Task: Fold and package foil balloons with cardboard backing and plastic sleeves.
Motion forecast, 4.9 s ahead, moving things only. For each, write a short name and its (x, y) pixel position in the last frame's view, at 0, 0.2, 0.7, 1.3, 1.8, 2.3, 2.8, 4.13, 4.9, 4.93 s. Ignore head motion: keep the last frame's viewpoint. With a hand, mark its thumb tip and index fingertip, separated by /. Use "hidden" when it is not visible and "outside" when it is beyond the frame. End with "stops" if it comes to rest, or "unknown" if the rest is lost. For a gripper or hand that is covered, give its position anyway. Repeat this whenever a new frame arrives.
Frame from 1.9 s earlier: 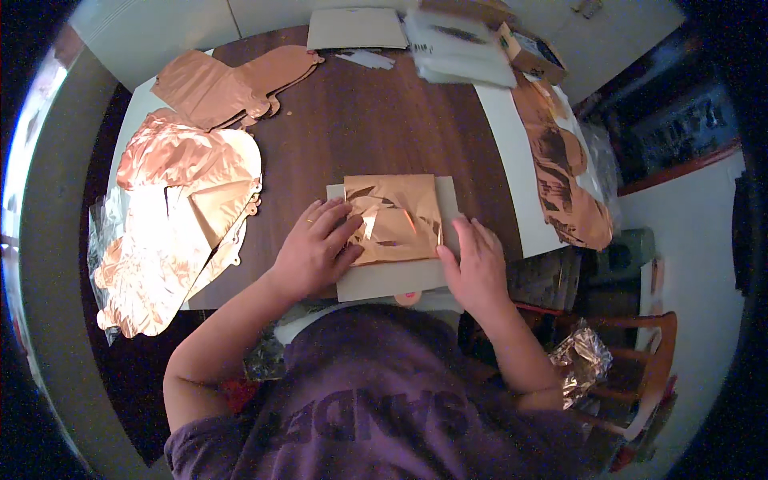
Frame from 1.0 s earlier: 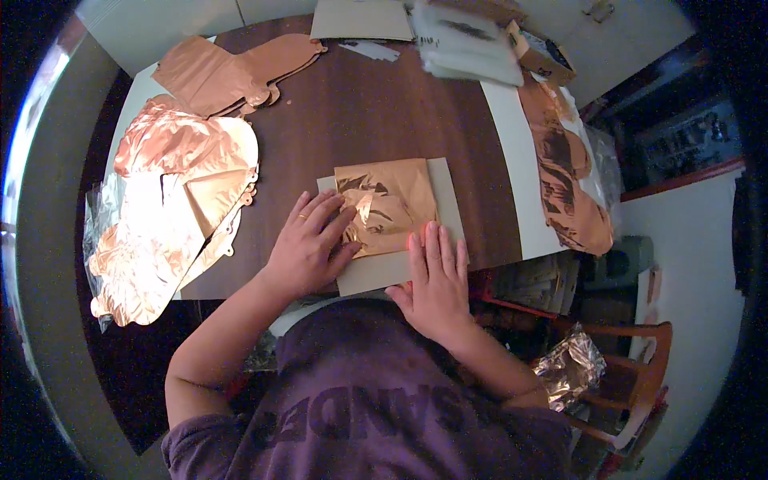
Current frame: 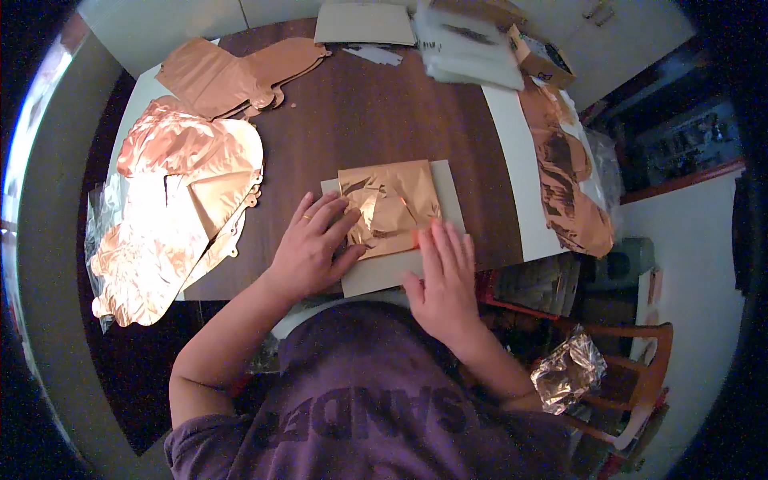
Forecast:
folded rose-gold foil balloon: (390, 209) (390, 209) (386, 210) (407, 252) (402, 264) (399, 262) (396, 235) (380, 216) stops
cardboard backing card: (394, 227) (394, 227) (394, 227) (408, 266) (410, 275) (408, 269) (406, 247) (389, 230) stops
left hand: (359, 248)/(355, 212) (359, 248)/(356, 213) (385, 223)/(392, 186) (387, 262)/(401, 216) (386, 273)/(395, 226) (382, 220)/(382, 206) (384, 196)/(372, 179) (370, 229)/(363, 181) (377, 233)/(353, 178) (371, 232)/(348, 178)
right hand: (402, 276)/(429, 232) (377, 255)/(405, 208) (369, 252)/(405, 205) (461, 311)/(458, 310) (416, 311)/(421, 293) (416, 306)/(421, 288) (417, 273)/(420, 263) (377, 213)/(396, 168) stops

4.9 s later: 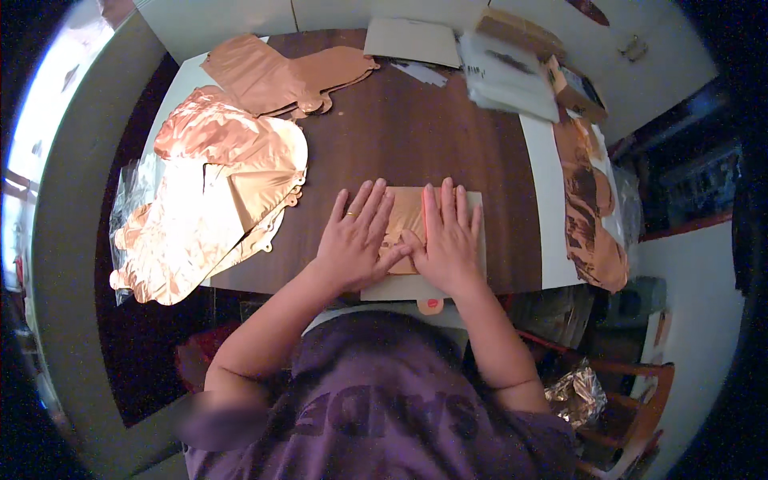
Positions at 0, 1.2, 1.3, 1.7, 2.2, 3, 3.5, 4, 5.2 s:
folded rose-gold foil balloon: (410, 232) (417, 228) (417, 227) (421, 223) (422, 223) (427, 219) (429, 224) (429, 227) (425, 238)
cardboard backing card: (419, 245) (419, 245) (419, 245) (421, 240) (425, 240) (430, 239) (432, 241) (434, 246) (434, 256)
left hand: (403, 244)/(387, 190) (377, 267)/(383, 236) (373, 260)/(378, 232) (377, 235)/(366, 205) (387, 232)/(378, 187) (380, 215)/(396, 180) (378, 241)/(390, 210) (395, 243)/(408, 196) (390, 255)/(413, 211)
right hand: (408, 231)/(432, 186) (456, 250)/(450, 258) (455, 245)/(452, 255) (458, 245)/(454, 252) (454, 247)/(453, 258) (451, 249)/(450, 262) (456, 253)/(461, 264) (458, 255)/(463, 267) (419, 244)/(444, 199)

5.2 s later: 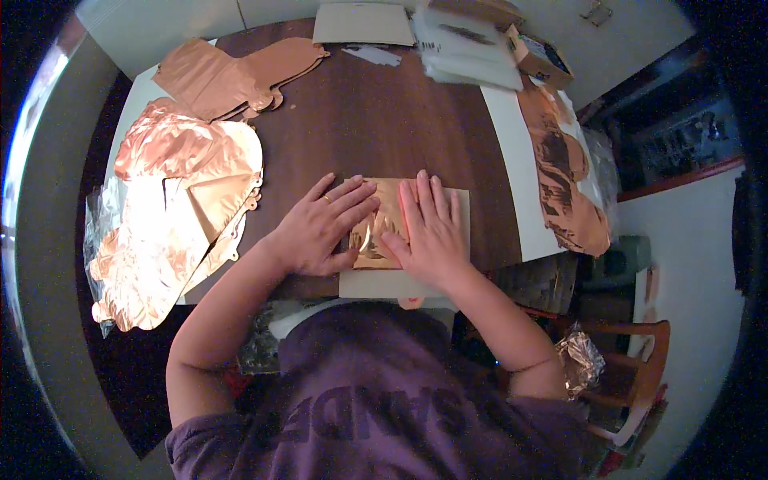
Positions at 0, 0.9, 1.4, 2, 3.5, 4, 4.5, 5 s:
folded rose-gold foil balloon: (394, 223) (400, 237) (397, 236) (389, 215) (387, 217) (390, 196) stops
cardboard backing card: (404, 241) (419, 258) (450, 181) (386, 214) (386, 207) (390, 196) stops
left hand: (360, 246)/(377, 197) (397, 285)/(401, 200) (390, 286)/(401, 200) (385, 266)/(385, 191) (370, 279)/(377, 218) (364, 247)/(363, 186) (322, 325)/(326, 305) (353, 311)/(351, 309)
right hand: (388, 230)/(409, 181) (476, 290)/(469, 285) (496, 221)/(499, 221) (409, 198)/(405, 166) (436, 165)/(434, 148) (417, 174)/(415, 146) (480, 282)/(480, 280) (389, 312)/(390, 305)

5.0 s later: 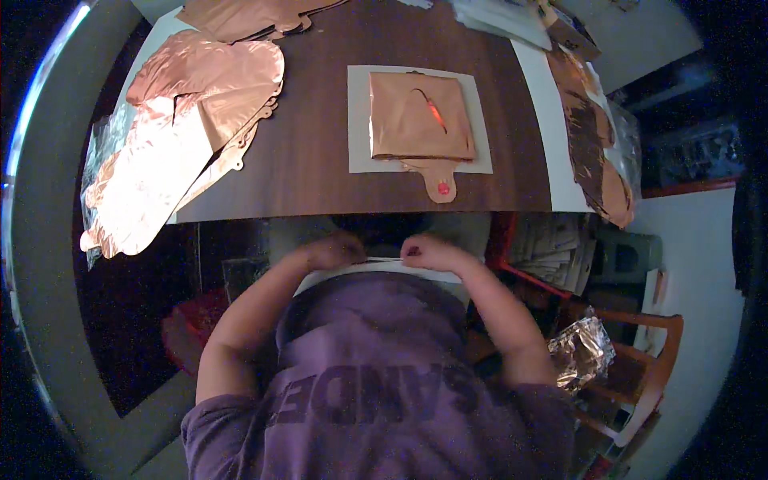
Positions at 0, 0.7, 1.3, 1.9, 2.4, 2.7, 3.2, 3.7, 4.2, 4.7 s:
thin white ribbon: (383, 258) (386, 253) (396, 263) (486, 260) (443, 281) (442, 273) (406, 246) (405, 248) (398, 240) (395, 226)
left hand: (362, 261)/(360, 259) (373, 261)/(372, 258) (377, 282)/(384, 284) (432, 274)/(454, 271) (421, 320)/(425, 319) (403, 284)/(411, 285) (380, 252)/(398, 242) (372, 258)/(397, 245) (375, 265)/(396, 249) (371, 247)/(397, 231)
right hand: (402, 264)/(402, 258) (391, 250)/(389, 248) (404, 262)/(401, 263) (484, 243)/(484, 243) (461, 238)/(461, 246) (443, 245)/(439, 245) (410, 284)/(406, 291) (418, 269)/(415, 275) (409, 282)/(411, 286) (412, 279)/(411, 281)

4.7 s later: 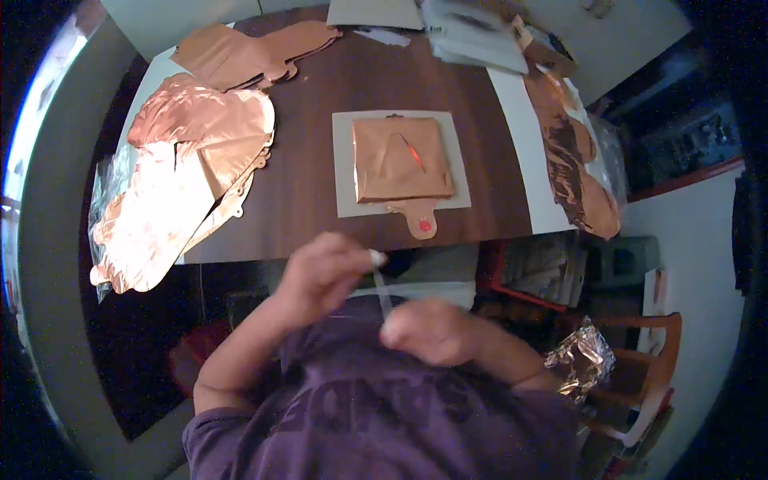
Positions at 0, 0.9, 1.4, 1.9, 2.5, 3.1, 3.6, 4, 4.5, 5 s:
thin white ribbon: (379, 264) (401, 304) (396, 302) (392, 291) (390, 263) (384, 273) (398, 305) (397, 322) (431, 149) (413, 132)
left hand: (359, 284)/(381, 270) (370, 302)/(390, 292) (367, 303)/(384, 293) (372, 299)/(389, 290) (378, 275)/(389, 266) (381, 284)/(392, 285) (386, 303)/(390, 309) (391, 322)/(396, 320) (375, 209)/(389, 162) (364, 206)/(386, 172)
right hand: (397, 310)/(397, 312) (395, 294)/(398, 294) (393, 296)/(394, 297) (400, 281)/(403, 282) (392, 295)/(389, 290) (395, 281)/(398, 282) (404, 313)/(395, 293) (404, 327)/(404, 312) (430, 155)/(438, 148) (410, 138)/(421, 131)

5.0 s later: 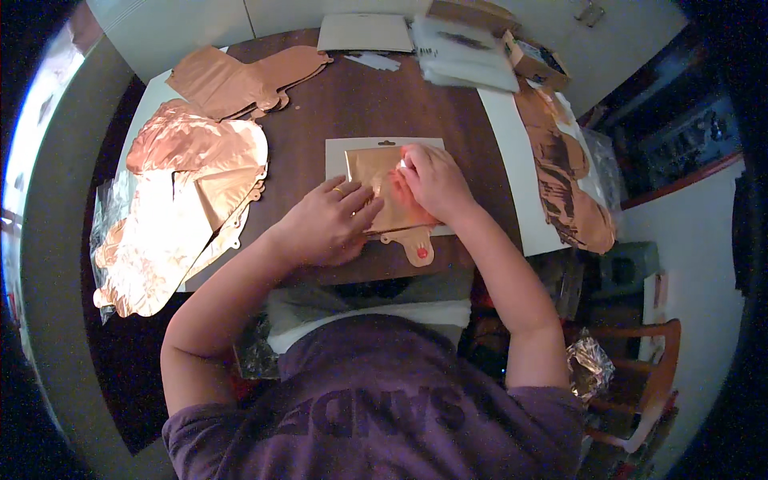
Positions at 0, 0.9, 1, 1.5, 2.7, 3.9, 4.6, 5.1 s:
folded rose-gold foil balloon: (392, 190) (401, 187) (402, 188) (400, 199) (402, 195) (400, 209) stops
cardboard backing card: (391, 188) (391, 188) (391, 188) (391, 203) (395, 202) (388, 208) stops
thin white ribbon: (404, 163) (401, 186) (404, 191) (399, 207) hidden hidden hidden hidden
left hand: (358, 236)/(378, 203) (358, 185)/(377, 163) (357, 183)/(376, 162) (362, 179)/(381, 165) (372, 227)/(396, 197) (391, 243)/(393, 167) (390, 239)/(385, 162) (390, 238)/(382, 163)
right hand: (402, 167)/(413, 160) (413, 211)/(412, 193) (412, 208)/(411, 186) (416, 286)/(412, 238) (482, 192)/(481, 168) (447, 201)/(449, 175) (427, 188)/(435, 189) (449, 184)/(455, 174)

